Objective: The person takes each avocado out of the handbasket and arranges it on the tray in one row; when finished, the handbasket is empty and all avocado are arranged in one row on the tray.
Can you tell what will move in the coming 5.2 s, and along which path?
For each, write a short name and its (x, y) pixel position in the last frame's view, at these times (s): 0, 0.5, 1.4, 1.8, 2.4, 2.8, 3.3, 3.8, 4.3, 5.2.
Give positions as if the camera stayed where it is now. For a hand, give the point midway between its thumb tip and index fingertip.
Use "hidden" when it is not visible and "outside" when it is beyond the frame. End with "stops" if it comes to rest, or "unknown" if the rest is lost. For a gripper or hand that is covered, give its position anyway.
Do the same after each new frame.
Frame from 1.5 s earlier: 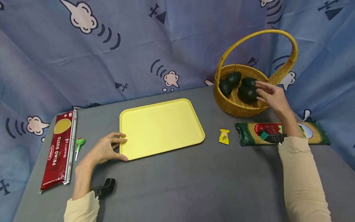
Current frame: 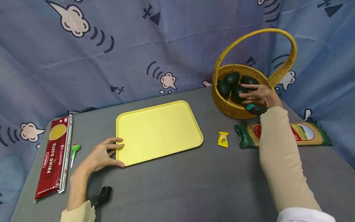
dark green avocado: (239, 94) (237, 96) (241, 94) (243, 94) (244, 95) (242, 96) (224, 102) (202, 104) (177, 109) (144, 114)
right hand: (246, 90) (245, 91) (249, 91) (252, 92) (253, 93) (251, 94) (233, 100) (211, 105) (186, 110) (152, 113)

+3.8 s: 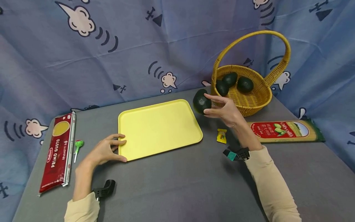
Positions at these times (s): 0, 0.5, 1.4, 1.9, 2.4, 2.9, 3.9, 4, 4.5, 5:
dark green avocado: (202, 102) (178, 106) (146, 111) (133, 113) (124, 112) stops
right hand: (211, 103) (187, 108) (154, 111) (140, 114) (131, 113) (130, 113) (131, 113) (132, 113) (137, 111) (156, 107)

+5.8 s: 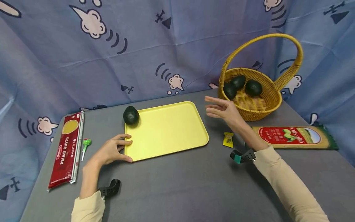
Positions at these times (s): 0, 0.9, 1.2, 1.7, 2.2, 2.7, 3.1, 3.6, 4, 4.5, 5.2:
dark green avocado: (254, 88) (254, 88) (254, 88) (253, 88) (248, 89) (250, 90) (250, 90) (248, 89) (243, 90) (217, 99) (185, 106)
right hand: (212, 103) (261, 87) (263, 81) (259, 81) (254, 85) (258, 86) (258, 86) (256, 85) (253, 87) (225, 96) (194, 104)

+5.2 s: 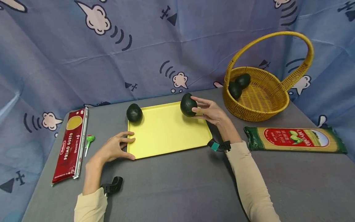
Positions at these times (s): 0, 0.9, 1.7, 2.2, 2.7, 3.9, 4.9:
dark green avocado: (189, 105) (163, 107) (148, 109) stops
right hand: (198, 103) (172, 104) (155, 106) (157, 105) (173, 103) (245, 91) (245, 91)

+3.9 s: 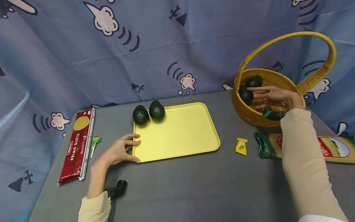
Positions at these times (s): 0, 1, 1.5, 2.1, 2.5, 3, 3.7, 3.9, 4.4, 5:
dark green avocado: (246, 94) (250, 98) (257, 101) (259, 101) (264, 100) (249, 107) (216, 109) (210, 108) (201, 108) (191, 108)
right hand: (256, 94) (257, 94) (263, 95) (269, 95) (273, 95) (258, 104) (225, 107) (218, 106) (209, 107) (198, 106)

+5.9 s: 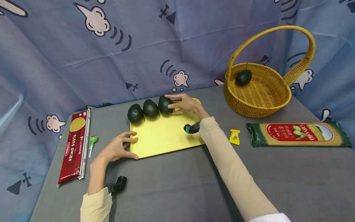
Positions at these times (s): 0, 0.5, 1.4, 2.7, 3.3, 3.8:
right hand: (173, 101) (175, 101) (225, 89) (252, 75) (252, 74) (257, 74)

